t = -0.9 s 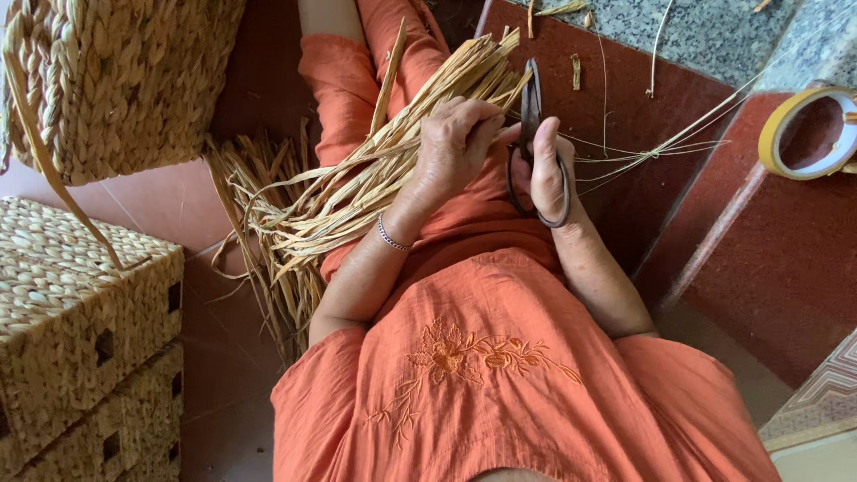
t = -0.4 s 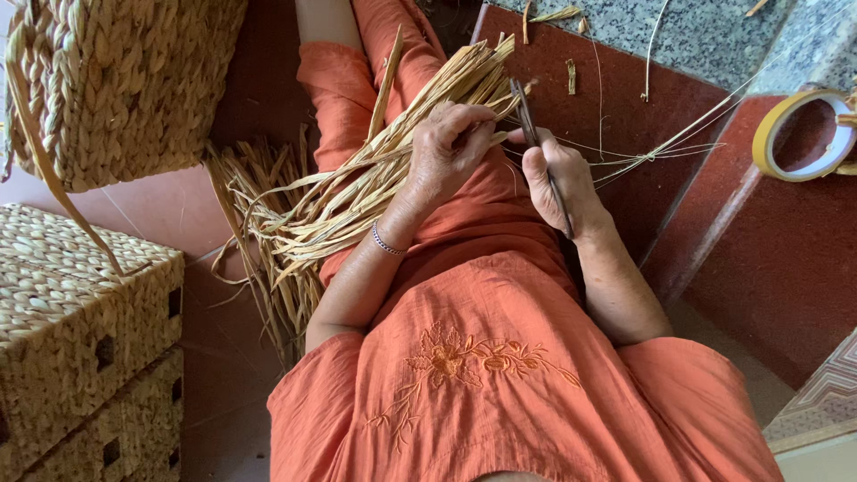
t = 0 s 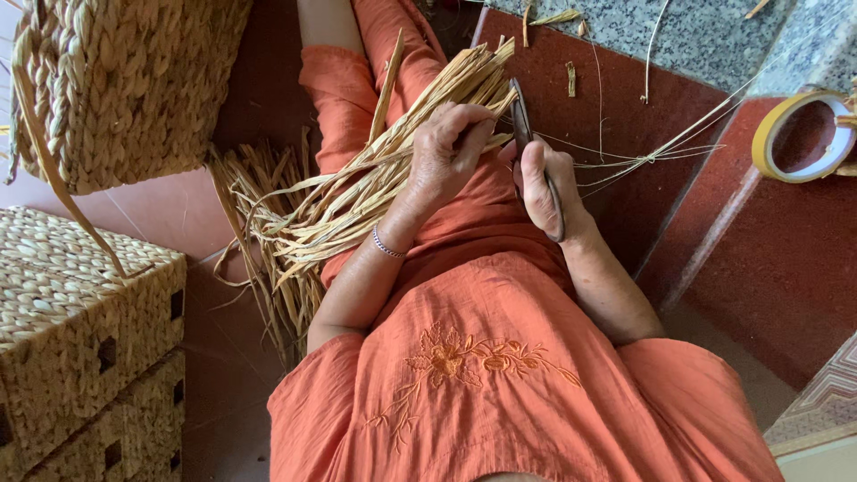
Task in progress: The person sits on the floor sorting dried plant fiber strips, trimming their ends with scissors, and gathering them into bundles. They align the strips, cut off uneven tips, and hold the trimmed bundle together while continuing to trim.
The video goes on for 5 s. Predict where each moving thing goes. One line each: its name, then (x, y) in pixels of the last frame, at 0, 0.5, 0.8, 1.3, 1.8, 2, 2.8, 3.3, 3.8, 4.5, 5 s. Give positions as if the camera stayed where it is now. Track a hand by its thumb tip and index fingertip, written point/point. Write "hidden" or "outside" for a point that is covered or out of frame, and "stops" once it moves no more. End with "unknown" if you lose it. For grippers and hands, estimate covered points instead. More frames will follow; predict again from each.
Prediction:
dark metal scissors: (530, 150) (520, 163) (519, 163) (604, 135) (585, 140) (580, 142) (544, 142) (578, 150) (581, 148) (590, 100) (504, 148)
left hand: (488, 124)/(490, 115) (497, 124)/(501, 117) (491, 126)/(494, 124) (454, 107)/(450, 73) (456, 122)/(456, 118) (455, 117)/(456, 111) (470, 135)/(476, 123) (441, 115)/(456, 109) (469, 118)/(464, 119) (502, 134)/(504, 112) (482, 104)/(492, 93)
right hand: (530, 145)/(508, 151) (517, 173)/(510, 133) (536, 166)/(511, 159) (623, 118)/(578, 115) (594, 131)/(561, 116) (588, 136)/(555, 122) (543, 143)/(518, 140) (568, 137)/(545, 141) (566, 140)/(544, 139) (526, 115)/(552, 77) (513, 157)/(507, 111)

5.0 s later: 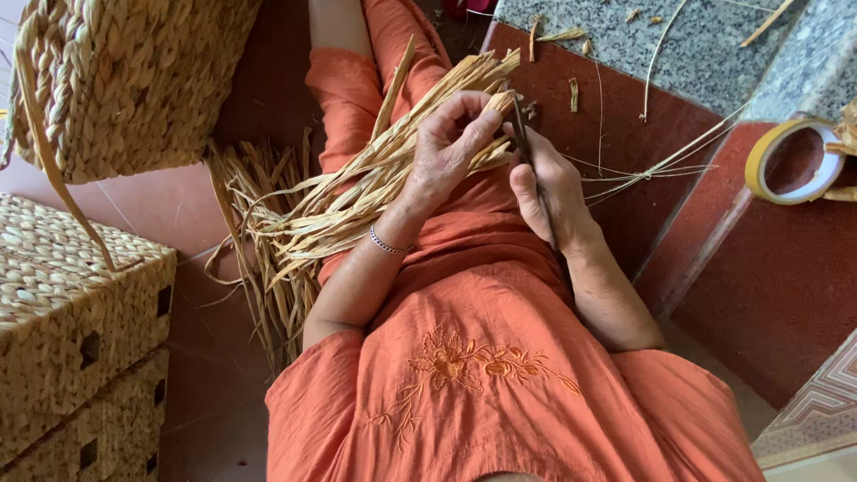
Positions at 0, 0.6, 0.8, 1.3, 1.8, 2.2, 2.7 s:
dark metal scissors: (529, 161) (585, 128) (611, 138) (602, 151) (618, 151) stops
left hand: (490, 117)/(500, 107) (485, 115)/(485, 93) (449, 113)/(409, 51) (442, 187)/(393, 81) (416, 183)/(409, 118) (435, 207)/(429, 121) (443, 196)/(430, 106)
right hand: (520, 169)/(513, 124) (592, 118)/(551, 119) (593, 125)/(603, 120) (601, 172)/(621, 134) (605, 123)/(613, 114) (552, 62)/(485, 54) (542, 91)/(485, 56)

